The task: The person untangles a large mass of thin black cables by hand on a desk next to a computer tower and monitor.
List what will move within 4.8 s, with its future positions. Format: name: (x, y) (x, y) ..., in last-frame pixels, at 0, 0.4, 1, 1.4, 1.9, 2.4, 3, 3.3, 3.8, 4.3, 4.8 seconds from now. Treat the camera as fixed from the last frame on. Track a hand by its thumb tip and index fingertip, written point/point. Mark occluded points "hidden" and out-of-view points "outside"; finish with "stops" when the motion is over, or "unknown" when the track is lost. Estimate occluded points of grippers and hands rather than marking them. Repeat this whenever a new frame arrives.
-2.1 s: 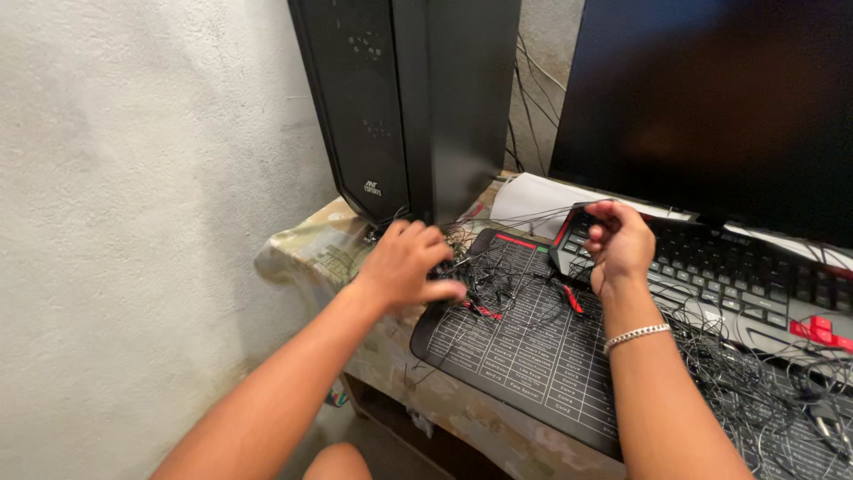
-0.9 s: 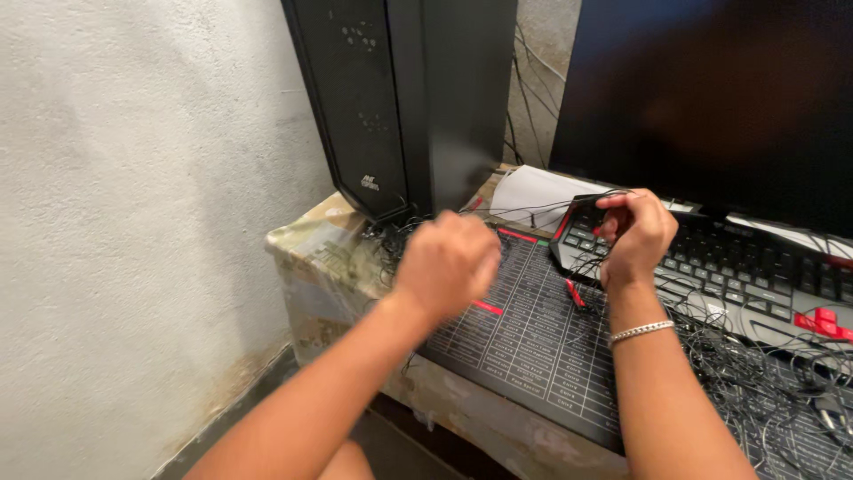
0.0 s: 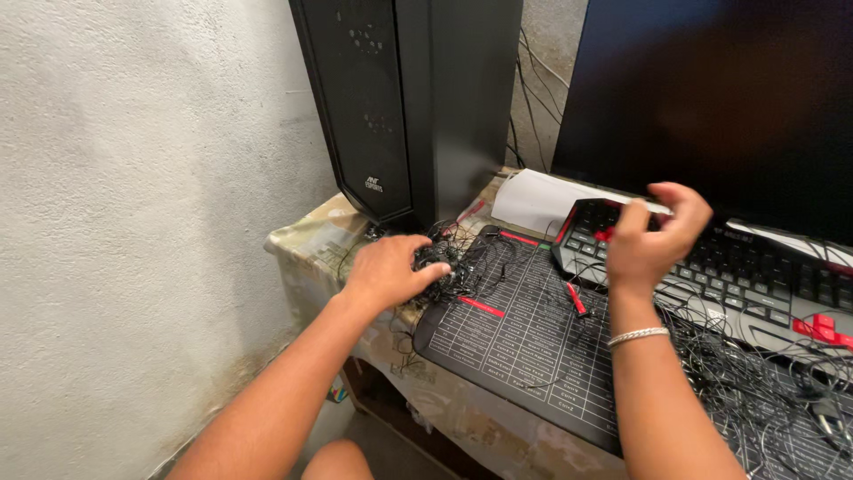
tangled bundle of thin black cables: (435, 264) (435, 264) (423, 263) (438, 266) (446, 267) (445, 278) (440, 278) (442, 262) (467, 219) (463, 239) (450, 233)
left hand: (444, 268)/(427, 246) (445, 268)/(431, 254) (403, 255)/(386, 226) (502, 264)/(500, 203) (477, 237)/(454, 236) (484, 272)/(473, 269) (439, 270)/(414, 272) (431, 231)/(427, 232) (404, 184)/(386, 169) (452, 202)/(458, 202) (399, 182)/(401, 182)
right hand: (641, 203)/(655, 191) (468, 295)/(498, 215) (521, 244)/(527, 242) (539, 231)/(535, 234) (587, 205)/(584, 207) (477, 265)/(489, 214) (475, 270)/(478, 271) (484, 248)/(483, 249) (500, 138)/(499, 141) (476, 174)/(478, 182) (495, 194)/(496, 191)

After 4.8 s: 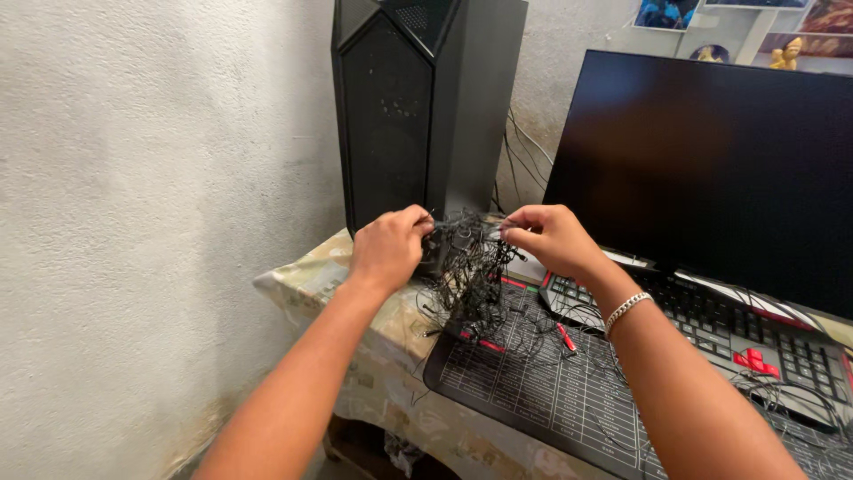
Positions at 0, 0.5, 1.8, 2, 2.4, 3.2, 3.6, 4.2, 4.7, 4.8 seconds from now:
tangled bundle of thin black cables: (467, 269) (469, 272) (454, 274) (446, 276) (445, 281) (450, 288) (461, 283) (432, 258) (434, 291) (435, 294)
left hand: (428, 223)/(427, 223) (478, 248)/(474, 247) (426, 223)/(430, 213) (418, 207)/(422, 205) (464, 244)/(455, 247) (472, 219)/(466, 198) (466, 184)/(475, 178) (394, 150)/(406, 142) (445, 198)/(458, 188) (451, 200)/(466, 189)
right hand: (506, 238)/(504, 234) (494, 230)/(491, 229) (531, 218)/(525, 223) (538, 209)/(532, 210) (528, 199)/(520, 202) (491, 233)/(493, 232) (533, 200)/(533, 196) (572, 229)/(568, 230) (547, 233)/(543, 226) (533, 247)/(530, 242)

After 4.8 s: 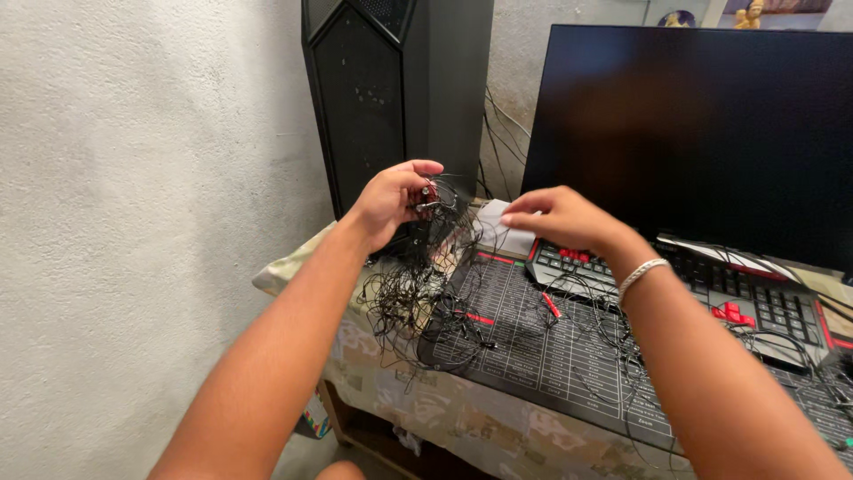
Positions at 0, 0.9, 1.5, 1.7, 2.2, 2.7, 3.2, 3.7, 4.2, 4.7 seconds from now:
tangled bundle of thin black cables: (418, 275) (422, 267) (427, 277) (424, 283) (422, 264) (440, 304) (450, 301) (427, 281) (423, 272) (439, 303)
left hand: (424, 182)/(439, 171) (402, 194)/(410, 189) (455, 197)/(442, 178) (455, 205)/(452, 199) (372, 168)/(380, 175) (469, 242)/(464, 241) (478, 237)/(481, 237) (414, 169)/(414, 168) (391, 173)/(382, 178) (452, 238)/(444, 218)
right hand: (506, 219)/(505, 216) (494, 201)/(492, 212) (496, 196)/(489, 199) (494, 203)/(490, 205) (520, 167)/(519, 169) (497, 190)/(499, 195) (507, 210)/(506, 212) (524, 189)/(522, 192) (540, 174)/(541, 176) (524, 184)/(523, 185)

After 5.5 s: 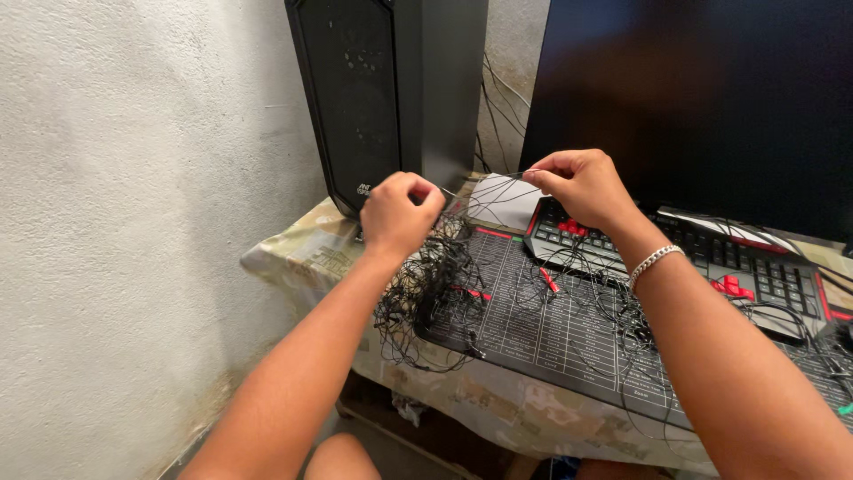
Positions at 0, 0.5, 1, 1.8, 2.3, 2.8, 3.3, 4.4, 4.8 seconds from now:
tangled bundle of thin black cables: (426, 280) (435, 290) (421, 277) (427, 272) (387, 165) (398, 237) (422, 273) stops
left hand: (437, 191)/(431, 197) (459, 213)/(452, 214) (425, 169)/(427, 164) (427, 286)/(411, 253) (361, 124)/(359, 126) (394, 219)/(386, 205) (482, 226)/(459, 175) (486, 190)/(467, 205) (497, 209)/(479, 213)
right hand: (530, 176)/(529, 178) (507, 171)/(507, 177) (522, 171)/(520, 177) (542, 129)/(540, 131) (576, 120)/(572, 124) (569, 146)/(562, 134) (550, 160)/(532, 146) (690, 245)/(691, 219) (566, 195)/(589, 137)

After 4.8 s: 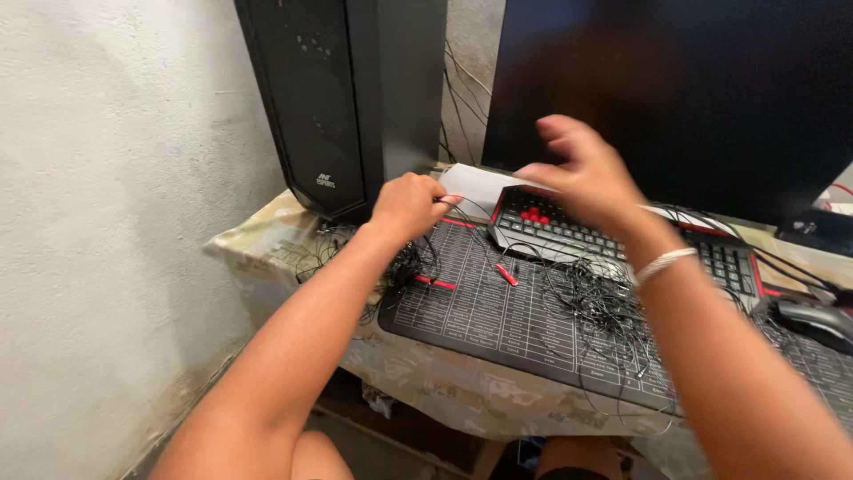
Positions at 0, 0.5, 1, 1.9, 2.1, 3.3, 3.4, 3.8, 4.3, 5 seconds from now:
tangled bundle of thin black cables: (384, 261) (372, 272) (384, 268) (390, 257) (392, 258) (399, 265) (401, 265) (378, 280) stops
left hand: (461, 200)/(443, 204) (445, 244)/(435, 219) (414, 228)/(411, 228) (406, 169)/(414, 178) (403, 170)/(410, 177) (413, 205)/(421, 211) (415, 208)/(423, 213) (435, 236)/(438, 231) (430, 240)/(434, 240) (445, 253)/(439, 249)
right hand: (526, 184)/(548, 126) (437, 240)/(429, 223) (441, 225)/(442, 224) (434, 215)/(439, 208) (439, 208)/(444, 211) (426, 236)/(439, 227) (428, 241)/(437, 229) (442, 231)/(445, 233) (442, 247)/(449, 249) (452, 252)/(448, 259)

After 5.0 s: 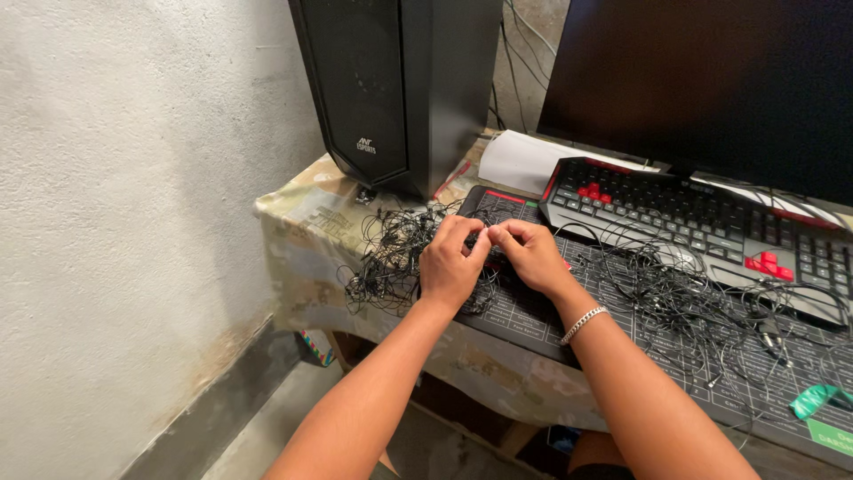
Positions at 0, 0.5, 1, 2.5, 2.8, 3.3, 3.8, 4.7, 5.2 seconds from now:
left hand: (487, 233)/(480, 228) (493, 241)/(491, 234) (488, 230)/(486, 224) (497, 211)/(495, 202) (499, 221)/(497, 212) (502, 231)/(502, 222) (493, 231)/(499, 221) (503, 227)/(502, 220) (498, 226)/(496, 219)
right hand: (494, 232)/(488, 239) (500, 231)/(498, 228) (504, 228)/(500, 229) (512, 230)/(514, 219) (519, 228)/(514, 218) (518, 227)/(508, 221) (519, 225)/(510, 220) (511, 230)/(510, 223) (517, 229)/(520, 220)

